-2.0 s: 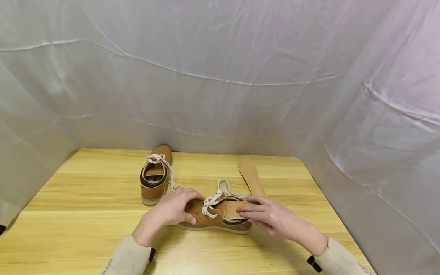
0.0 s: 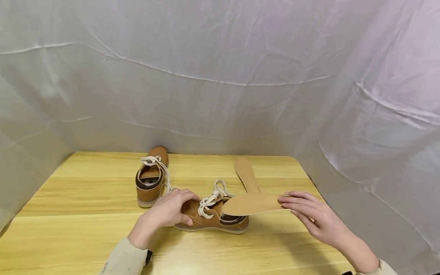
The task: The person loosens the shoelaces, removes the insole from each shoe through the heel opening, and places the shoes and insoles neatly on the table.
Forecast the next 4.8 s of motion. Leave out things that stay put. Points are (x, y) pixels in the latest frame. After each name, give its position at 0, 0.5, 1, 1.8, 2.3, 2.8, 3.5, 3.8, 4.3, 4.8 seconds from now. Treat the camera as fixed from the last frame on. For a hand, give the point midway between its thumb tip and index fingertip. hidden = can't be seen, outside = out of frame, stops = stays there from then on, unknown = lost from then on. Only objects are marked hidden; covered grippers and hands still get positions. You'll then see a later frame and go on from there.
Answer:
tan insole: (257, 202) (267, 178) (273, 162) (273, 171) (268, 176) (270, 178) stops
left hand: (197, 212) (197, 212) (198, 212) (198, 212) (197, 211) (198, 212) (204, 204) (211, 214) (215, 211) unknown
right hand: (288, 208) (295, 192) (292, 177) (284, 179) (276, 188) (273, 189) (235, 188) (224, 197) (228, 199) unknown

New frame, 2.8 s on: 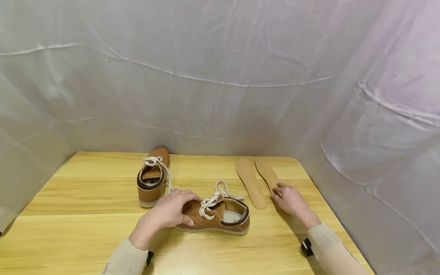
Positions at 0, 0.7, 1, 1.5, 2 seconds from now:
left hand: (199, 212) (205, 204) (212, 214) (216, 211) unknown
right hand: (274, 190) (236, 189) (225, 197) (229, 200) unknown

